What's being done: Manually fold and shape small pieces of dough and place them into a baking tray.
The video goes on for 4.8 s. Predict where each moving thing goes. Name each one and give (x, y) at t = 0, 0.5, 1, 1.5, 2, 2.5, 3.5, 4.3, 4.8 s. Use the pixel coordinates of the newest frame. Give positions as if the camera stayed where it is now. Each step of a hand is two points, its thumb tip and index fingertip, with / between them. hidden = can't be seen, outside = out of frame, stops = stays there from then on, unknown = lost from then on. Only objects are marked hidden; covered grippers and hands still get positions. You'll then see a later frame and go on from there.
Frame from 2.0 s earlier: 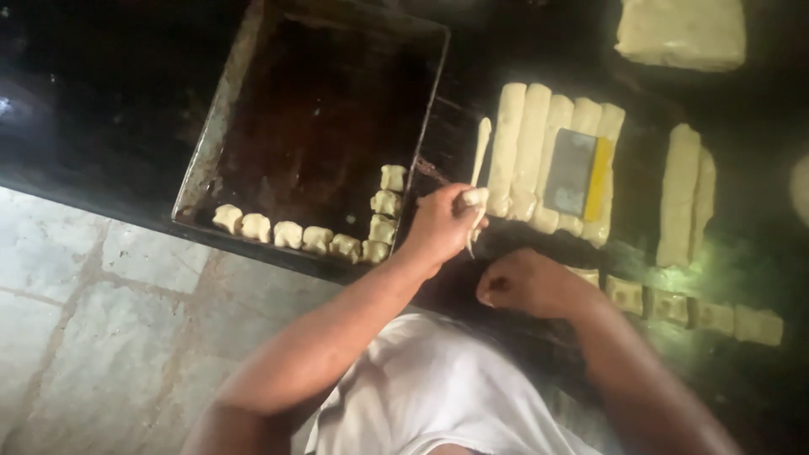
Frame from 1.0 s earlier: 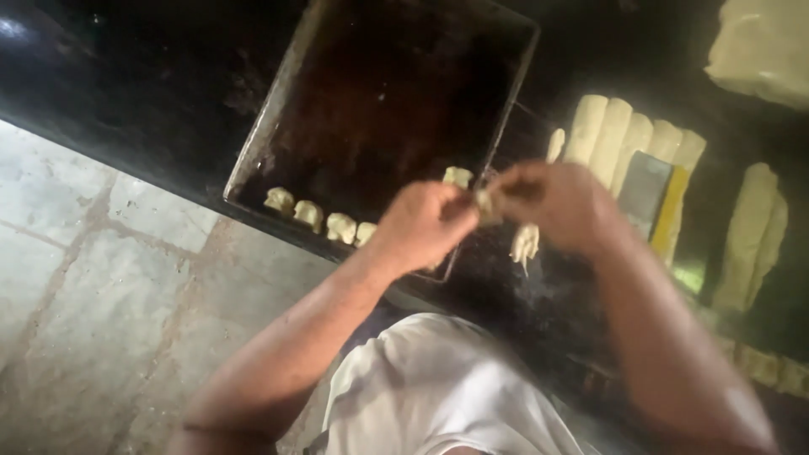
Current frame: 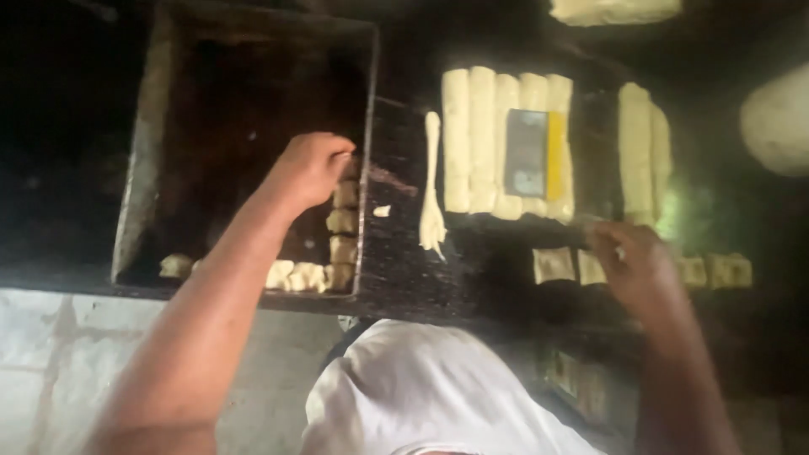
small dough piece: (554, 265) (454, 260) (439, 188) (484, 228) (502, 238) (482, 227) (358, 116) (372, 134) (370, 129)
small dough piece: (590, 267) (590, 267) (590, 267) (590, 267) (590, 267) (590, 267) (590, 267) (590, 267) (608, 268)
left hand: (349, 155)/(353, 147) (461, 269)/(465, 265) (432, 184)/(430, 177) (485, 238)/(483, 229) (486, 238)/(498, 229) (479, 246)/(477, 242) (327, 155)/(318, 128) (369, 129)/(371, 114) (403, 142)/(395, 125)
right hand: (594, 239)/(598, 230) (489, 254)/(486, 245) (461, 283)/(464, 282) (494, 220)/(494, 210) (513, 226)/(510, 223) (496, 213)/(501, 202) (367, 119)/(368, 103) (638, 221)/(634, 212) (612, 273)/(619, 259)

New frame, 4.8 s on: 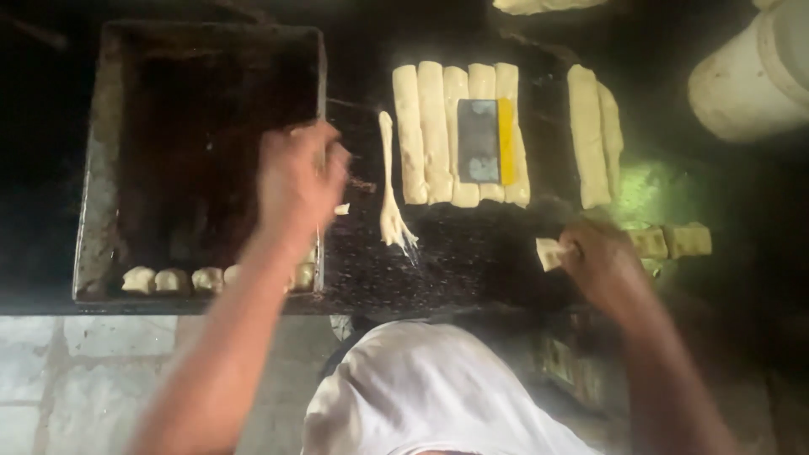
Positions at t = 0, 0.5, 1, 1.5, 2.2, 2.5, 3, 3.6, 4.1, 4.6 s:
small dough piece: (552, 253) (378, 186) (402, 206) (450, 231) (507, 234) (481, 237) (368, 219) (308, 110) (332, 116) (316, 108)
left hand: (342, 151)/(333, 134) (396, 188)/(392, 181) (406, 205)/(408, 194) (447, 230)/(461, 227) (504, 255)/(482, 245) (473, 246)/(483, 223) (376, 236)/(374, 211) (290, 119)/(286, 98) (330, 114)/(336, 99) (369, 141)/(364, 118)
right hand: (567, 256)/(572, 242) (404, 242)/(402, 222) (448, 240)/(436, 227) (470, 225)/(463, 217) (514, 228)/(507, 217) (503, 243)/(495, 241) (389, 226)/(369, 207) (347, 77)/(322, 63) (572, 189)/(566, 179) (613, 251)/(616, 245)

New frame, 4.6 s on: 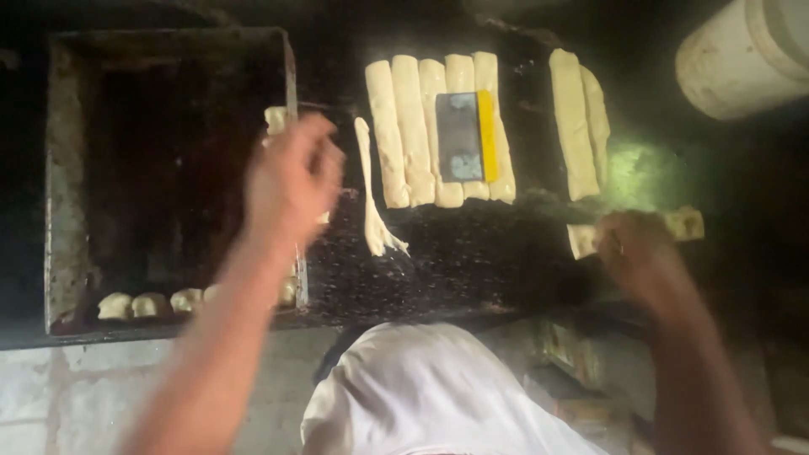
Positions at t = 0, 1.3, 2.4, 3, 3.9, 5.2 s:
small dough piece: (584, 240) (443, 240) (290, 163) (273, 81) (317, 100) (317, 100)
small dough piece: (642, 218) (642, 218) (642, 218) (642, 218) (656, 232) (488, 258)
left hand: (335, 148)/(327, 124) (443, 262)/(415, 210) (277, 190)/(244, 141) (272, 79)/(271, 51) (315, 65)/(311, 52) (481, 273)/(460, 268)
right hand: (599, 240)/(601, 234) (464, 231)/(444, 208) (311, 155)/(311, 141) (320, 73)/(297, 54) (689, 226)/(684, 206) (500, 251)/(491, 238)

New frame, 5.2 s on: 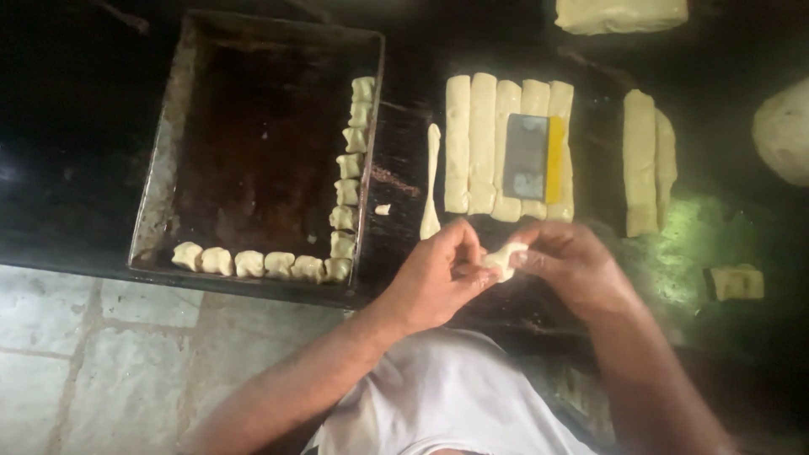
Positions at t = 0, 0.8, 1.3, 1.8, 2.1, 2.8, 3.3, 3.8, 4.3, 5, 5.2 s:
small dough piece: (503, 260) (422, 224) (389, 209) (386, 82) (404, 70) (378, 66) stops
small dough piece: (737, 283) (737, 283) (737, 283) (737, 283) (737, 283) (737, 283) (740, 285) (641, 310) (619, 313) (478, 316) (420, 282)
left hand: (495, 270)/(476, 263) (427, 233)/(432, 228) (395, 220)/(389, 214) (351, 189)/(349, 159) (336, 212)/(340, 199) (356, 225)/(357, 211) (517, 272)/(523, 254) (606, 302)/(620, 301) (584, 310)/(584, 297) (449, 292)/(436, 295) (406, 280)/(398, 283)
right hand: (515, 257)/(509, 244) (435, 227)/(424, 208) (427, 223)/(419, 222) (397, 77)/(401, 66) (411, 56)/(409, 53) (508, 168)/(502, 154) (755, 291)/(757, 289) (627, 306)/(633, 288) (597, 301)/(596, 286) (533, 354)/(547, 334) (544, 276)/(517, 242)

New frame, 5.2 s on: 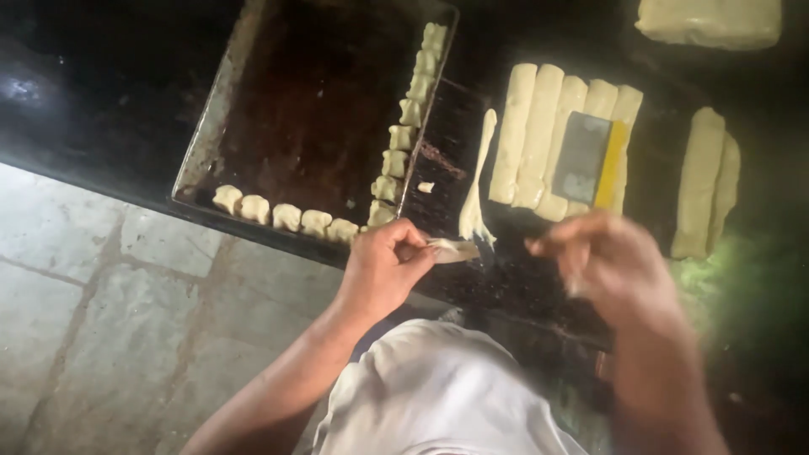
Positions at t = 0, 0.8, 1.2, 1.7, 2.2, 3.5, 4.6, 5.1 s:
small dough piece: (449, 250) (520, 248) (510, 242) (480, 227) (424, 228) (374, 223) (419, 222) (419, 222)
dough scraper with yellow handle: (589, 161) (589, 161) (589, 161) (589, 161) (589, 161) (604, 170) (602, 142) (602, 142)
long dough strip: (618, 157) (618, 157) (618, 157) (618, 157) (618, 157) (618, 157) (612, 281) (731, 340)
left hand: (431, 251)/(423, 252) (509, 258)/(523, 243) (508, 244)/(509, 230) (481, 230)/(482, 211) (423, 240)/(424, 214) (376, 214)/(375, 213) (595, 250)/(625, 216) (620, 309)/(594, 308)
right hand: (571, 265)/(550, 230) (514, 289)/(528, 269) (525, 312)/(522, 295) (504, 272)/(514, 224) (443, 235)/(437, 207) (612, 161)/(643, 134) (628, 331)/(634, 287) outside

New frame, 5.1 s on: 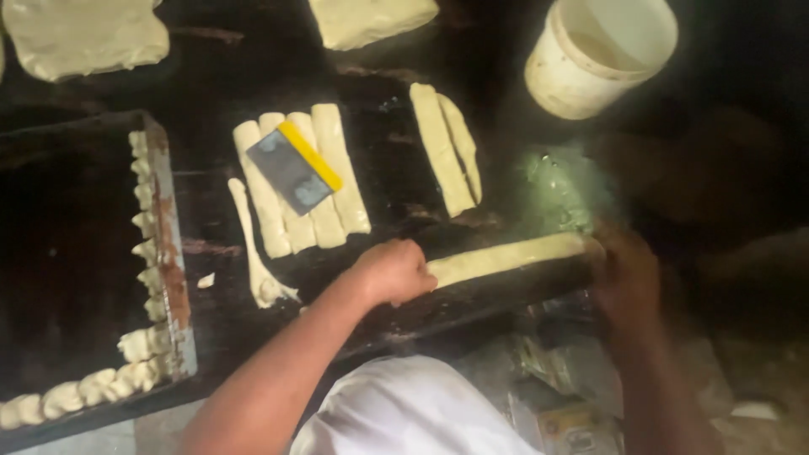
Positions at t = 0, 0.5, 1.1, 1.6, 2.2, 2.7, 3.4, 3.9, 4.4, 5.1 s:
dough scraper with yellow handle: (295, 166) (295, 166) (295, 166) (295, 166) (295, 166) (294, 161) (394, 298) (477, 258) (585, 217) (358, 163)
long dough strip: (508, 257) (503, 255) (495, 252) (491, 249) (476, 265) (493, 263) stops
left hand: (427, 281)/(412, 292) (432, 288)/(438, 268) (407, 293)/(406, 279) (392, 297)/(390, 285) (321, 331)/(317, 316) (316, 346)/(309, 332) (352, 314)/(346, 307) (365, 316)/(359, 309) (377, 318)/(371, 303) (385, 321)/(382, 314)
right hand: (596, 250)/(597, 230) (541, 267)/(541, 234) (476, 288)/(470, 254) (423, 314)/(413, 287) (369, 347)/(359, 311) (327, 170)/(341, 129) (414, 306)/(434, 276) (503, 279)/(513, 248) (588, 219)/(600, 215) (400, 258)/(392, 222)

